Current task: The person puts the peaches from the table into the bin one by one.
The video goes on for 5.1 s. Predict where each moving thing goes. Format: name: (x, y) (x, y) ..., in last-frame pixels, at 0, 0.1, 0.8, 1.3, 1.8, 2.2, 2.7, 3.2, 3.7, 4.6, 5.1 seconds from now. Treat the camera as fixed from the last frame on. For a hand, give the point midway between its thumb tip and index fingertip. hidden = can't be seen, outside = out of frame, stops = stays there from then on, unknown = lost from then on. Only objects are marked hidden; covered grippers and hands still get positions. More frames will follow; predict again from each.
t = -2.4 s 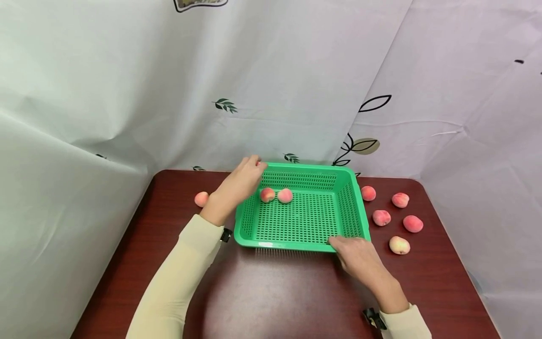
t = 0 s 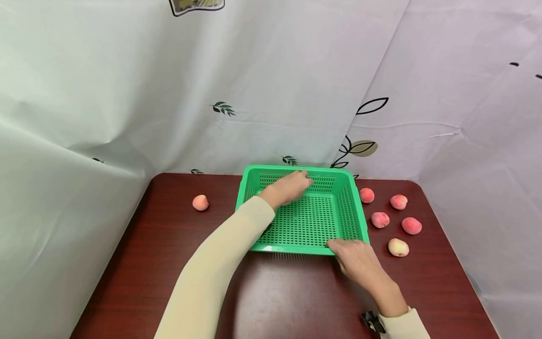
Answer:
left hand: (305, 188) (306, 190) (306, 200) (306, 202) (305, 204) (305, 204) (307, 204) (311, 198) (318, 199) (301, 184) (270, 176)

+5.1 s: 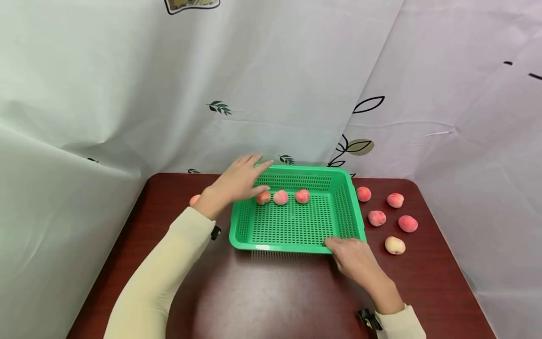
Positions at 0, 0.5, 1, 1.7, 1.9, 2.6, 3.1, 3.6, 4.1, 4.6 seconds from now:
pink-orange peach: (194, 201) hidden hidden hidden hidden hidden hidden (205, 195) (210, 185) (224, 173)
left hand: (267, 175) (236, 177) (218, 185) (209, 195) (208, 196) (201, 204) (201, 203) (201, 195) (208, 183) (223, 175)

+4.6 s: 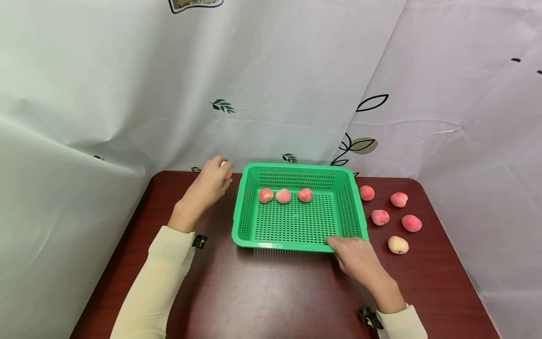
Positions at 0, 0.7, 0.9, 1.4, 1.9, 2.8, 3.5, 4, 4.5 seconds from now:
pink-orange peach: (227, 171) (253, 153) (264, 151) (286, 150) hidden hidden hidden hidden hidden
left hand: (226, 174) (256, 158) (265, 158) (287, 162) (303, 165) (321, 181) (327, 193) (330, 197) (326, 199)

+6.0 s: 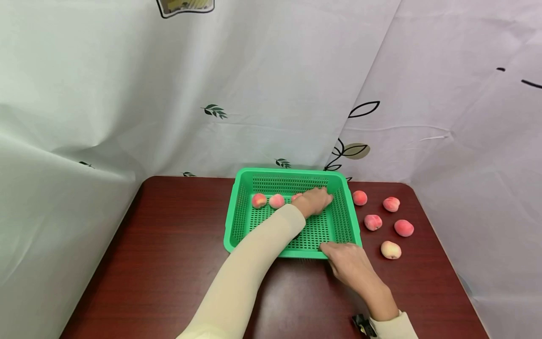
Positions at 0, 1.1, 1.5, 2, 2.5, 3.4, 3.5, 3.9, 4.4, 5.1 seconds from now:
left hand: (322, 206) (326, 198) (326, 198) (319, 189) (299, 193) (275, 227) (272, 232) (267, 246) (261, 253) (246, 255)

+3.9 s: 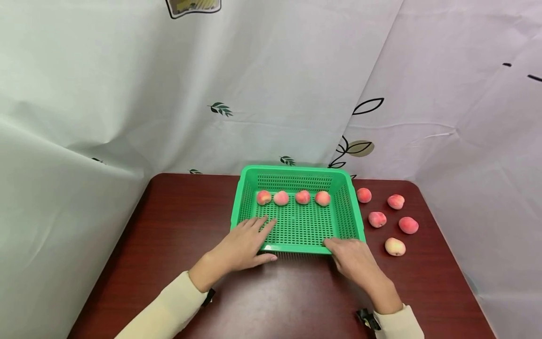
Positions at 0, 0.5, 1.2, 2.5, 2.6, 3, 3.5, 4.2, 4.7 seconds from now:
left hand: (271, 241) (265, 248) (251, 249) (247, 246) stops
right hand: (333, 254) (334, 253) (334, 254) (320, 252) (321, 252) (331, 245) (368, 225) (385, 240) (383, 250)

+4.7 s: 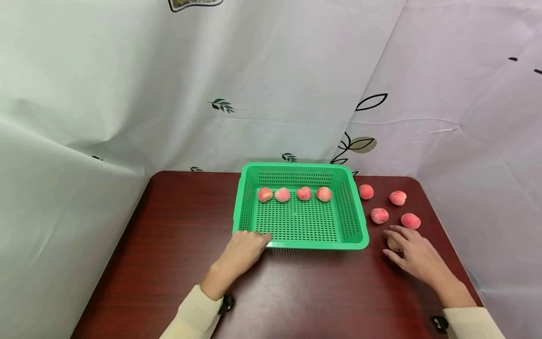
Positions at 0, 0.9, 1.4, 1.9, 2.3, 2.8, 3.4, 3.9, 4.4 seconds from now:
pale yellow peach: (393, 243) (393, 245) hidden hidden hidden (387, 215) (366, 199) (350, 193) (323, 191)
right hand: (385, 245) (386, 248) (387, 248) (389, 243) (388, 234) (381, 217) (359, 201) (342, 196) (318, 195)

